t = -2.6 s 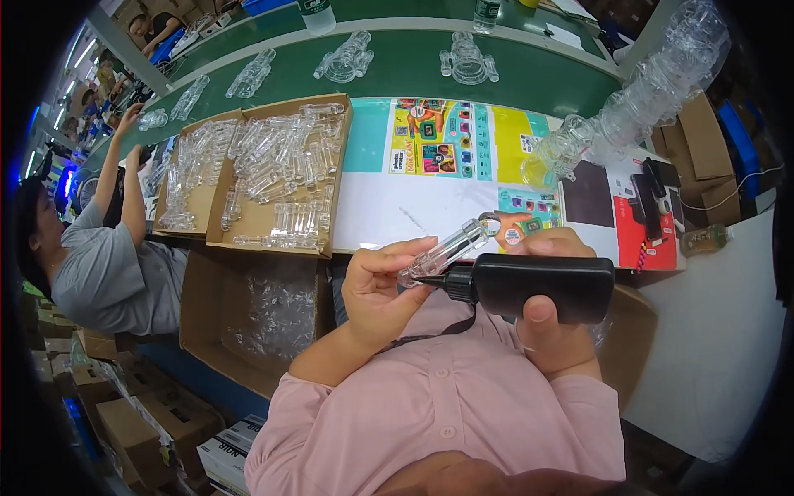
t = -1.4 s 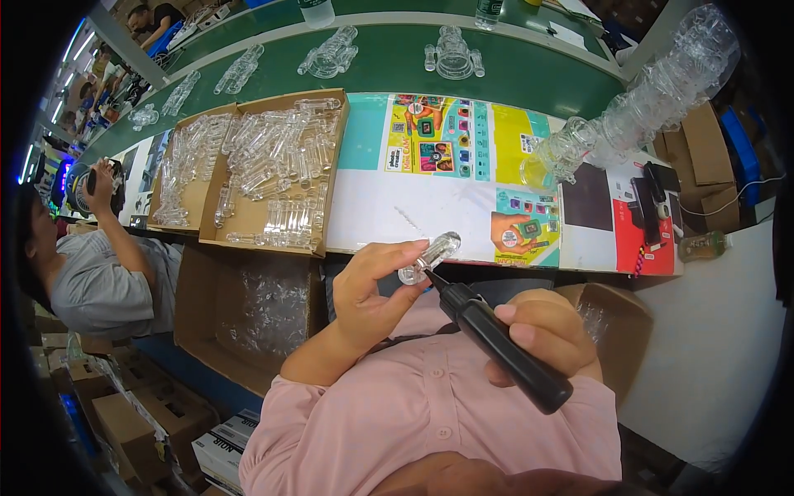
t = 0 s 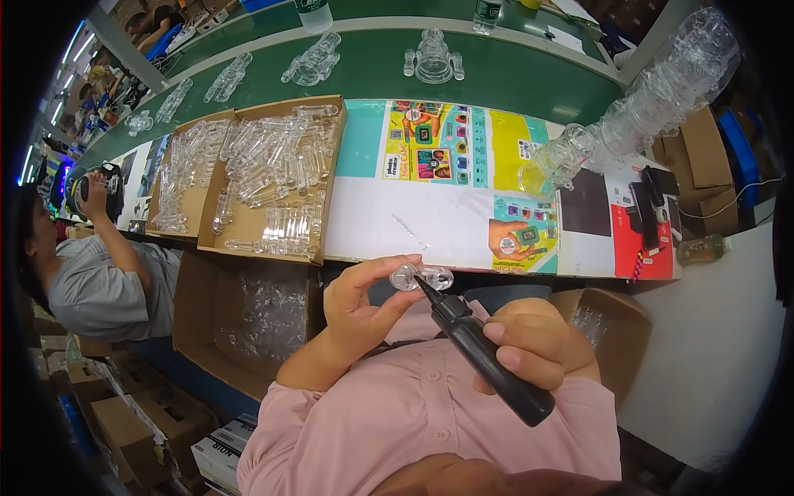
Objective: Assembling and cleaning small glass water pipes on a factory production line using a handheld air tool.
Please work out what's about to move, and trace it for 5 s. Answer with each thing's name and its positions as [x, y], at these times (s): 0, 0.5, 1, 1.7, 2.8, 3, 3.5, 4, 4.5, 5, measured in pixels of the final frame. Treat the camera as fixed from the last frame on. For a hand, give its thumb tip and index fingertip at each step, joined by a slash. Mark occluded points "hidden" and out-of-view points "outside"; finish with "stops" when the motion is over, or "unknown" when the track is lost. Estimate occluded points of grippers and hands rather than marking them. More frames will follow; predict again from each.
black squeeze bottle with nozzle: [491, 356] [525, 302] [523, 216] [538, 228] [549, 237] [549, 237] [555, 231] [559, 259] [551, 279] [547, 283]
clear glass tube piece: [422, 278] [419, 269] [407, 177] [466, 208] stops
clear glass tube piece: hidden hidden hidden hidden [426, 255] [428, 238] [458, 244] stops
left hand: [419, 293]/[395, 259] [419, 286]/[398, 261] [419, 184]/[406, 163] [281, 163]/[269, 152] [427, 278]/[428, 245] [424, 265]/[429, 237] [448, 263]/[442, 236] [449, 273]/[436, 245] [449, 278]/[435, 254] [445, 277]/[433, 257]
right hand: [465, 375]/[502, 354] [509, 338]/[531, 269] [545, 203]/[521, 198] [556, 212]/[529, 208] [568, 223]/[546, 217] [570, 221]/[547, 213] [580, 216]/[554, 206] [588, 266]/[565, 220] [551, 296]/[566, 236] [548, 296]/[563, 242]

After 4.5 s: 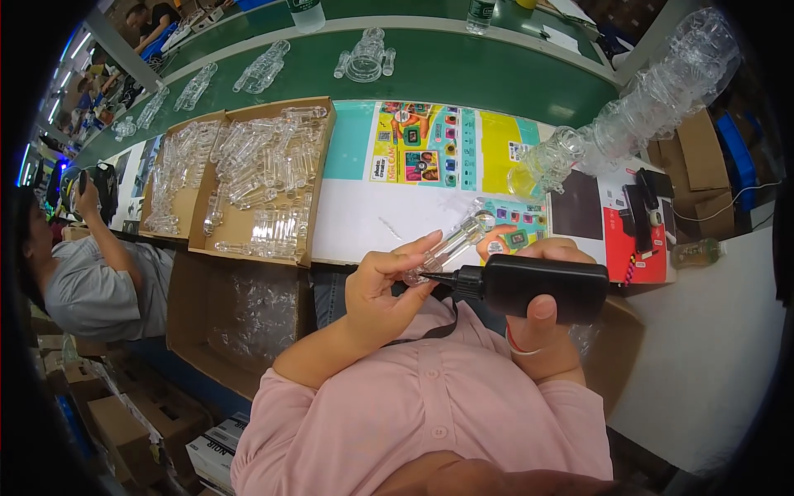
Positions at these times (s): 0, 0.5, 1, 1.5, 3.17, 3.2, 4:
black squeeze bottle with nozzle: [533, 288] [529, 292] [530, 304] [514, 333] [522, 333] [529, 324] [624, 246]
clear glass tube piece: [448, 249] [448, 248] [442, 250] [434, 252] [425, 272] [426, 270] [460, 276]
left hand: [432, 283]/[417, 260] [428, 281]/[415, 262] [423, 280]/[422, 258] [423, 280]/[422, 255] [423, 291]/[406, 264] [424, 291]/[407, 264] [446, 252]/[452, 235]
right hand: [532, 306]/[551, 243] [530, 305]/[548, 250] [525, 325]/[550, 263] [483, 355]/[536, 319] [499, 367]/[554, 310] [507, 363]/[565, 293] [630, 255]/[625, 240]

